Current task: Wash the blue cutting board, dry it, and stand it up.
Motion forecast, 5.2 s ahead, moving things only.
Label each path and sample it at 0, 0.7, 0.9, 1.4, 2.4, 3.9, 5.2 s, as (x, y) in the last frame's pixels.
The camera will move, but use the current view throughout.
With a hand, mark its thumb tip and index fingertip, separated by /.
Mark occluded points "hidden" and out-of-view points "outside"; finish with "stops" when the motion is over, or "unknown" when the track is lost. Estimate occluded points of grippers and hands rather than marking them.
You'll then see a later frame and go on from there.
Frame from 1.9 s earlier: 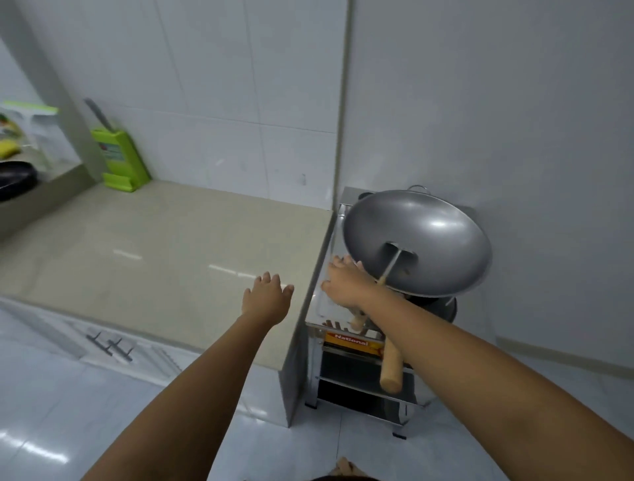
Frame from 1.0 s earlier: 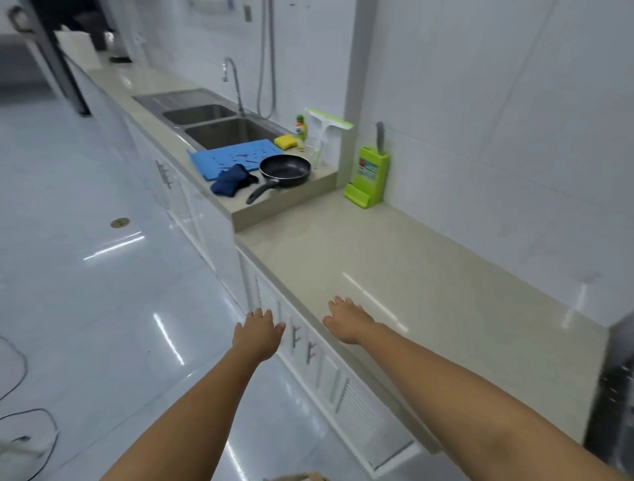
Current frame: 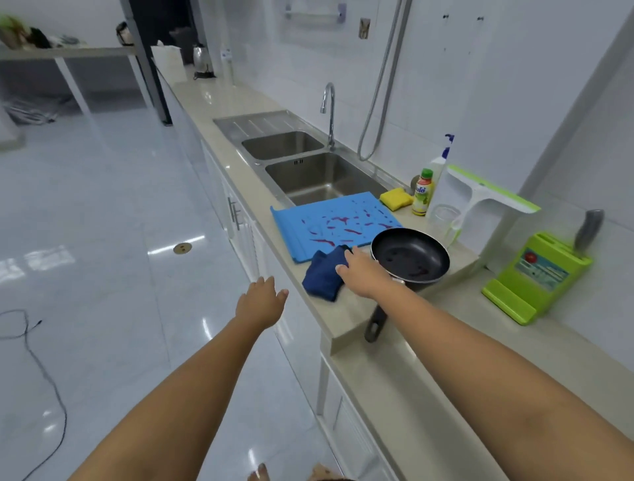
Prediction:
blue cutting board: (335, 224) (329, 224) (326, 223) (316, 210) (313, 170) (318, 168) (313, 170)
left hand: (285, 287)/(270, 276) (287, 225)/(277, 212) (277, 215)/(270, 208) (269, 190)/(269, 188) (283, 149)/(285, 151) stops
right hand: (341, 264)/(348, 250) (368, 207)/(383, 206) (372, 214)/(388, 218) (362, 203)/(373, 219) (345, 167)/(349, 180) (310, 142)/(323, 127) (317, 140)/(332, 129)

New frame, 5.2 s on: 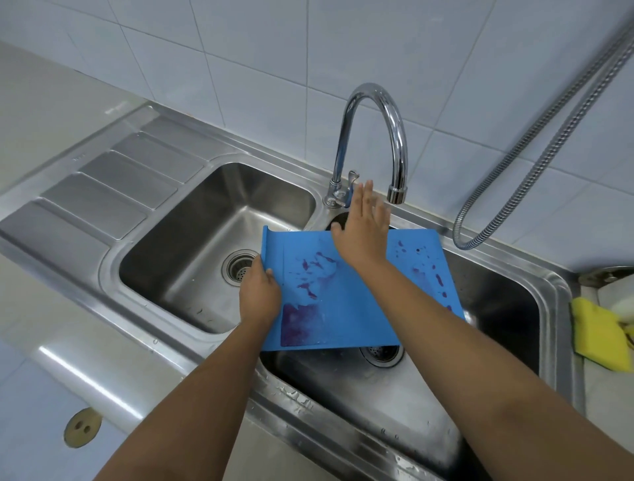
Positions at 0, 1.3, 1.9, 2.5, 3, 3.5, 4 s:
blue cutting board: (355, 290) (417, 315) (421, 318) (384, 332) (349, 342) (349, 341) (349, 336)
yellow sponge: (601, 333) (620, 335) (582, 325) (390, 320) (371, 333) (348, 331) (340, 326)
left hand: (267, 269)/(269, 263) (332, 286)/(334, 284) (335, 287)/(338, 283) (286, 307)/(286, 290) (263, 312)/(264, 292) (268, 302)/(264, 284) (278, 297)/(268, 276)
right hand: (339, 223)/(362, 185) (581, 328)/(596, 318) (591, 351)/(593, 345) (396, 332)/(409, 309) (353, 350)/(371, 319) (340, 352)/(339, 321) (336, 346)/(330, 315)

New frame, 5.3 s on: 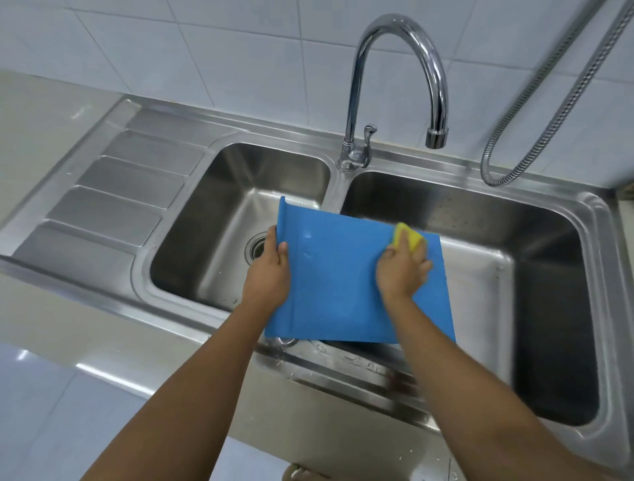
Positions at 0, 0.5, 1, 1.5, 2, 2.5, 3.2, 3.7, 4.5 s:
yellow sponge: (408, 239) (397, 223) (399, 252) (377, 267) (412, 286) (385, 296) (336, 255) (370, 225) (364, 260)
left hand: (284, 243)/(274, 223) (265, 256)/(254, 240) (266, 259)/(258, 242) stops
right hand: (395, 250)/(405, 229) (385, 239)/(392, 214) (387, 270)/(392, 241) (368, 287)/(367, 255) (397, 304)/(407, 273) (378, 320)/(376, 284) (351, 279)/(327, 256) (376, 245)/(365, 222) (377, 285)/(360, 263)

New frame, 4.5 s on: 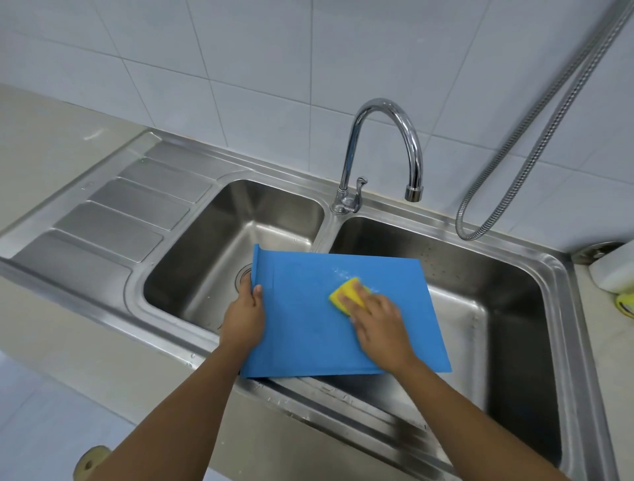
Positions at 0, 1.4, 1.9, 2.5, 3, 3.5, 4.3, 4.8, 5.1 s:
yellow sponge: (348, 295) (340, 332) (331, 323) (394, 286) (398, 267) (417, 267) (306, 299) (280, 288) (279, 278)
right hand: (358, 320)/(344, 297) (347, 362)/(331, 328) (337, 346)/(325, 316) (392, 304)/(390, 277) (393, 282)/(394, 258) (400, 280)/(411, 258) (314, 325)/(303, 298) (288, 315)/(270, 290) (289, 302)/(270, 277)

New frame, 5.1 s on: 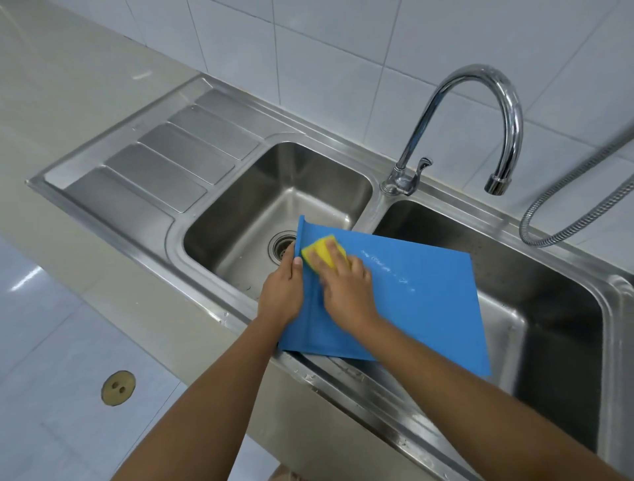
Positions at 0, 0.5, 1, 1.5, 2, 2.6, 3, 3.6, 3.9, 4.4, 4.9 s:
blue cutting board: (384, 298) (384, 299) (382, 300) (383, 300) (387, 302) (466, 322) (461, 316) (385, 291) (377, 284) (374, 285) (379, 291)
yellow sponge: (323, 253) (326, 324) (428, 317) (460, 313) (468, 312) outside outside stops
chrome faucet lever: (421, 170) (421, 170) (421, 170) (421, 170) (421, 170) (421, 170) (421, 170) (419, 169) (410, 180) (407, 188) (407, 188)
left hand: (296, 256)/(297, 238) (298, 258)/(300, 242) (299, 258)/(301, 241) (301, 256)/(304, 240) (315, 254)/(316, 244) (386, 268)/(385, 256) (382, 263)/(383, 252) (309, 240)/(318, 239) (299, 232)/(308, 229) (297, 230)/(305, 226) (309, 230)/(317, 228)
right hand: (326, 279)/(310, 249) (333, 355)/(308, 328) (421, 344)/(418, 306) (444, 332)/(457, 304) (465, 330)/(471, 304) outside (619, 333)/outside (404, 188)/(431, 161) (389, 193)/(415, 165) (413, 294)/(427, 276) (461, 305)/(459, 310)

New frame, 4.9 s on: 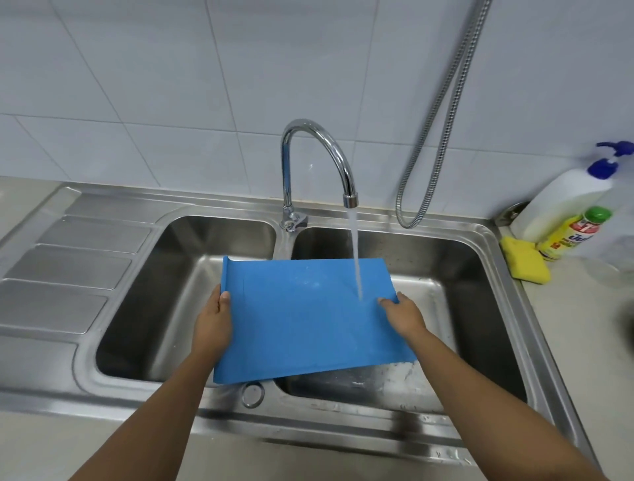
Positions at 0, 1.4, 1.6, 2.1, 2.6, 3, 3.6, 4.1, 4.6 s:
blue cutting board: (312, 317) (371, 305) (338, 309) (380, 303) (384, 304) (316, 319) (302, 320) stops
chrome faucet lever: (300, 220) (300, 220) (300, 220) (300, 220) (300, 220) (300, 220) (300, 220) (297, 218) (303, 203)
left hand: (225, 293)/(234, 287) (277, 281)/(287, 272) (243, 279)/(252, 270) (285, 285)/(297, 276) (292, 277)/(300, 272) (224, 288)/(228, 281) (217, 286)/(219, 273) (213, 291)/(219, 279) (213, 292)/(215, 282)
right hand: (381, 298)/(383, 302) (456, 293)/(450, 297) (427, 306)/(423, 306) (470, 284)/(470, 291) (474, 290)/(470, 298) (398, 315)/(391, 319) (302, 274)/(306, 237) (306, 260)/(298, 217) (311, 246)/(330, 209)

